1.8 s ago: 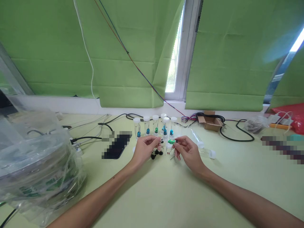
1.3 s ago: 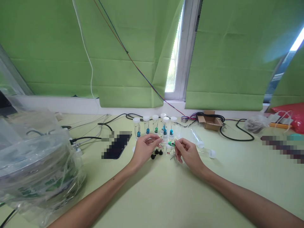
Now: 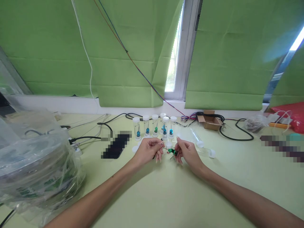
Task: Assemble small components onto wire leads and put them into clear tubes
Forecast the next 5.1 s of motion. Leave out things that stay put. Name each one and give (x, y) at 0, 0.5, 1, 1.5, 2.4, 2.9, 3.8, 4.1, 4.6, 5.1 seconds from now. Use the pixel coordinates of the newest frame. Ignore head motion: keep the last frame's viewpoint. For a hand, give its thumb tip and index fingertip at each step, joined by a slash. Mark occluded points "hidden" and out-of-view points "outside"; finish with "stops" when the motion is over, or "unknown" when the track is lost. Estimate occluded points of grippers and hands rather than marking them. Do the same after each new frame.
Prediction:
green component on a wire lead: (172, 151) (167, 145) (168, 145) (170, 147) (171, 150) (167, 145) (171, 146) (170, 145) (169, 146) (171, 148)
left hand: (167, 143)/(165, 150) (160, 140)/(160, 142) (162, 138)/(162, 142) (166, 141)/(165, 146) (169, 148)/(169, 151) (165, 143)/(165, 146) (167, 142)/(165, 154) (164, 140)/(161, 152) stops
right hand: (177, 137)/(176, 150) (170, 149)/(171, 144) (172, 147)/(171, 148) (174, 143)/(175, 154) (174, 142)/(179, 161) (171, 148)/(171, 144) (175, 141)/(178, 153) (173, 144)/(173, 146) (172, 146)/(177, 154) (174, 143)/(178, 159)

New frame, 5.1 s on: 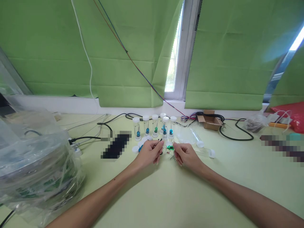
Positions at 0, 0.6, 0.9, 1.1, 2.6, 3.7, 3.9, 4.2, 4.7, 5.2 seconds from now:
right hand: (174, 143)/(178, 159) (172, 146)/(172, 145) (173, 144)/(176, 152) (174, 142)/(176, 155) (173, 143)/(176, 153) (174, 144)/(178, 154) (173, 144)/(178, 155) (173, 143)/(177, 154) (173, 143)/(175, 159) (168, 151)/(169, 158)

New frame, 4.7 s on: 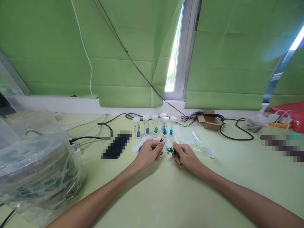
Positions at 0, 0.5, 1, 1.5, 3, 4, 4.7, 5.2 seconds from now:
green component on a wire lead: (171, 150) (170, 151) (170, 153) (164, 154) (166, 162) (177, 143) (181, 116) (181, 115)
left hand: (165, 142)/(159, 154) (167, 144)/(163, 155) (165, 140)/(164, 144) (166, 142)/(165, 147) (166, 145)/(166, 144) (165, 145)/(165, 147) (165, 146)/(166, 149) (165, 146)/(166, 149)
right hand: (173, 143)/(175, 158) (167, 151)/(169, 158) (168, 147)/(170, 155) (173, 144)/(170, 151) (167, 147)/(168, 158) (182, 128)/(180, 136) (187, 104)/(183, 107) (186, 104)/(182, 107)

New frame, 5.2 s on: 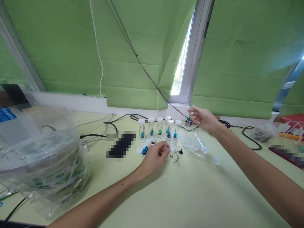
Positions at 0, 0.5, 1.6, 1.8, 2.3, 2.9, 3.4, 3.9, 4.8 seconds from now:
green component on a wire lead: (189, 119) (189, 120) (188, 124) (188, 124) (181, 141) hidden hidden hidden (166, 151)
clear plastic tube: (188, 133) (188, 133) (188, 133) (188, 133) (188, 133) hidden hidden hidden (167, 147)
right hand: (193, 108)/(189, 110) (193, 110)/(189, 112) (190, 116)/(189, 118) (189, 118)/(189, 119) (189, 117)/(189, 117) (184, 143)/(176, 144) (182, 147)/(179, 150) (184, 142)/(177, 143) (169, 143)/(165, 137)

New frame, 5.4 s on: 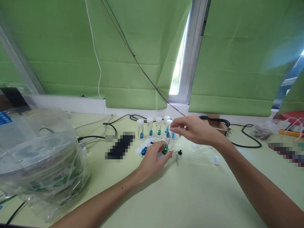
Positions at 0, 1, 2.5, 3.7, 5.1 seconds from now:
green component on a wire lead: (165, 149) (170, 144) (167, 141) (165, 147) (165, 152)
clear plastic tube: (168, 144) (168, 146) (166, 142) (169, 144) (171, 150)
left hand: (172, 151)/(168, 152) (173, 152)/(168, 151) (169, 146)/(166, 145) (171, 150)/(167, 147) (172, 154)/(169, 149)
right hand: (172, 130)/(172, 134) (174, 131)/(175, 136) (179, 128)/(176, 135) (178, 136)/(182, 143) (179, 144)/(188, 145)

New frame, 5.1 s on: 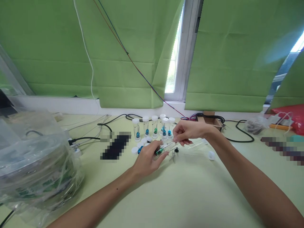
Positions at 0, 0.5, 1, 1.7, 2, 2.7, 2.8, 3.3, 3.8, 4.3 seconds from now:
green component on a wire lead: (160, 151) hidden hidden hidden hidden hidden hidden (155, 143) (156, 146) (159, 148)
clear plastic tube: (166, 148) (150, 130) (151, 131) (153, 133) (153, 134) (154, 134) (154, 134) (158, 137) (160, 140) (163, 141)
thin metal pin: hidden hidden hidden hidden hidden (170, 152) (170, 153) (169, 130) (166, 131) (165, 133)
left hand: (167, 152)/(164, 148) (157, 135)/(155, 138) (158, 137)/(154, 140) (159, 138)/(155, 142) (160, 138)/(155, 142) (160, 139)/(156, 142) (160, 139)/(156, 142) (161, 143)/(158, 144) (163, 146)/(159, 146) (165, 147)/(162, 149)
right hand: (173, 142)/(182, 143) (168, 135)/(170, 137) (176, 155)/(172, 155) (177, 158)/(174, 158) (176, 157)/(174, 158) (175, 156)/(174, 158) (175, 156)/(174, 158) (173, 131)/(173, 133) (171, 130)/(172, 133) (168, 130)/(168, 129)

